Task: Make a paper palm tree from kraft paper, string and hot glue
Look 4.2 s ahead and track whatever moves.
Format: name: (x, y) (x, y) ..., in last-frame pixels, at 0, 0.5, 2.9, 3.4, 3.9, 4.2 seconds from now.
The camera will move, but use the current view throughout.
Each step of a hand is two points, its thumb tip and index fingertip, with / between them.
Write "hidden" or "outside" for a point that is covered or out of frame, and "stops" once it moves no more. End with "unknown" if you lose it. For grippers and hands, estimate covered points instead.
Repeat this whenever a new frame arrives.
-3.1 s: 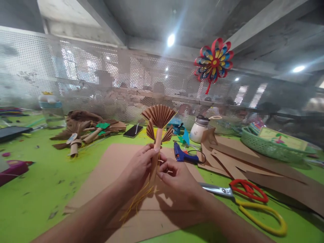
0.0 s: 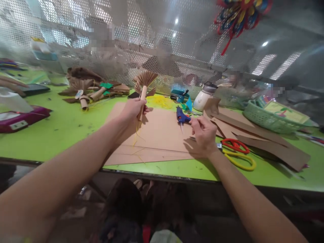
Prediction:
kraft paper palm tree with yellow string: (143, 95) (144, 101) (122, 87) (115, 105) (119, 105) (121, 108)
long blue paper sheet: (188, 105) (188, 105) hidden (190, 87) (190, 87) (168, 74)
left hand: (147, 103)/(147, 103) (148, 106)/(149, 107) (130, 95)/(128, 96) (120, 113)/(116, 116) (123, 106)/(117, 109) (143, 97)/(145, 105)

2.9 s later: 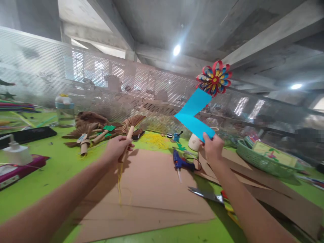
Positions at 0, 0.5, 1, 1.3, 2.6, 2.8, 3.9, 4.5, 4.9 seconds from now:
kraft paper palm tree with yellow string: (129, 137) (118, 153) (123, 154) (123, 159) stops
long blue paper sheet: hidden (186, 137) (186, 139) (167, 132) (147, 150) (153, 148) (167, 159) (171, 158) (174, 159)
left hand: (134, 143)/(132, 144) (121, 160)/(117, 163) (126, 155)/(120, 157) (146, 149)/(147, 155) (164, 151)/(175, 151) (161, 154)/(166, 151) (169, 157)/(180, 168) (174, 173)/(177, 157) (174, 177)/(177, 160)

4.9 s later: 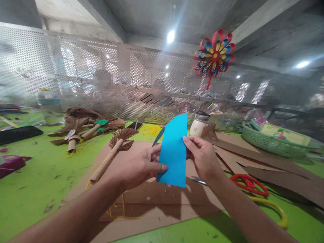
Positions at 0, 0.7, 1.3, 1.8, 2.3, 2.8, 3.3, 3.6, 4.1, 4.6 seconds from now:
long blue paper sheet: (173, 147) (172, 146) (160, 139) (182, 145) (186, 144) (185, 143) (187, 140) (185, 139) (178, 143) (165, 141)
scissors with red and yellow handles: (237, 188) (237, 188) (237, 188) (237, 188) (237, 188) (237, 188) (237, 188) (237, 188) (237, 188) (237, 197)
left hand: (171, 167)/(176, 148) (169, 165)/(177, 143) (159, 156)/(165, 137) (162, 177)/(180, 164) (164, 178)/(178, 161) (167, 181)/(181, 159) (166, 158)/(168, 155) (164, 148)/(161, 148) (162, 150)/(163, 147) (158, 145)/(159, 139)
right hand: (184, 138)/(182, 145) (190, 133)/(184, 142) (188, 142)/(190, 144) (189, 137)/(184, 134) (196, 134)/(191, 132) (195, 133)/(192, 131) (199, 130)/(200, 127) (199, 130)/(203, 130) (196, 131)/(194, 138) (233, 178)/(231, 180)

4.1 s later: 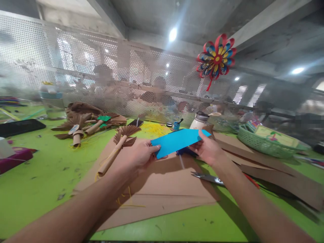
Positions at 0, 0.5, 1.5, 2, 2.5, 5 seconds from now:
long blue paper sheet: (180, 140) (167, 137) (168, 141) (168, 142) stops
scissors with red and yellow handles: (225, 183) (230, 183) (223, 177) (189, 171) (187, 168) (186, 169)
left hand: (165, 146)/(165, 143) (161, 142)/(162, 136) (161, 145)/(159, 142) stops
right hand: (197, 129)/(194, 136) (229, 173)/(226, 174) (222, 187)/(211, 176) (189, 173)/(192, 181) (188, 168)/(189, 180) (186, 174)/(187, 181)

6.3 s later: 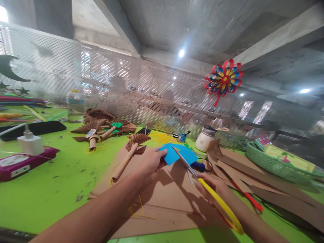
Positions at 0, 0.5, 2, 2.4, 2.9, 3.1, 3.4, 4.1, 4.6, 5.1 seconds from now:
scissors with red and yellow handles: (198, 178) (230, 207) (239, 205) stops
small blue paper rectangle: (170, 156) (169, 159) (177, 176) (179, 174) (181, 182) (182, 182) (184, 182) (185, 184) stops
left hand: (171, 150)/(169, 151) (171, 151)/(168, 155) (183, 166)/(176, 167) (185, 166)/(180, 171) (181, 178)/(179, 180) (178, 183)/(183, 186) (180, 188)/(183, 188) (183, 187)/(182, 191) (190, 188)/(183, 193) (187, 187)/(183, 192)
right hand: (193, 185)/(193, 183) (234, 218)/(222, 202) (180, 163)/(184, 174) (183, 163)/(185, 174) (177, 136)/(178, 136) (167, 137)/(167, 135) (162, 136)/(163, 134) (167, 141)/(167, 140) (169, 140)/(170, 138) (164, 140)/(165, 138)

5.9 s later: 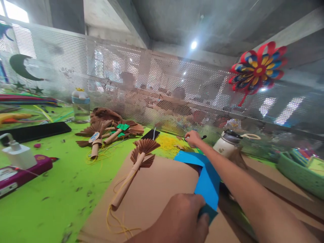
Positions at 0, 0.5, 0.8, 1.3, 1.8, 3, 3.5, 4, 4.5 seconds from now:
small blue paper rectangle: (208, 213) (208, 216) (207, 216) (207, 215) hidden (197, 189) (204, 199) (209, 205) (205, 195)
small brown and black paper cutout: (182, 138) (180, 145) (181, 145) (182, 145) (185, 137) (217, 201) (211, 205) (212, 208) (206, 198)
right hand: (183, 140)/(184, 138) (178, 148)/(179, 145) (177, 146)/(177, 144) (180, 141)/(181, 139) (186, 133)/(186, 132) (216, 181)/(219, 189) (210, 184)/(211, 188) (206, 189)/(208, 192) (213, 179)/(207, 179)

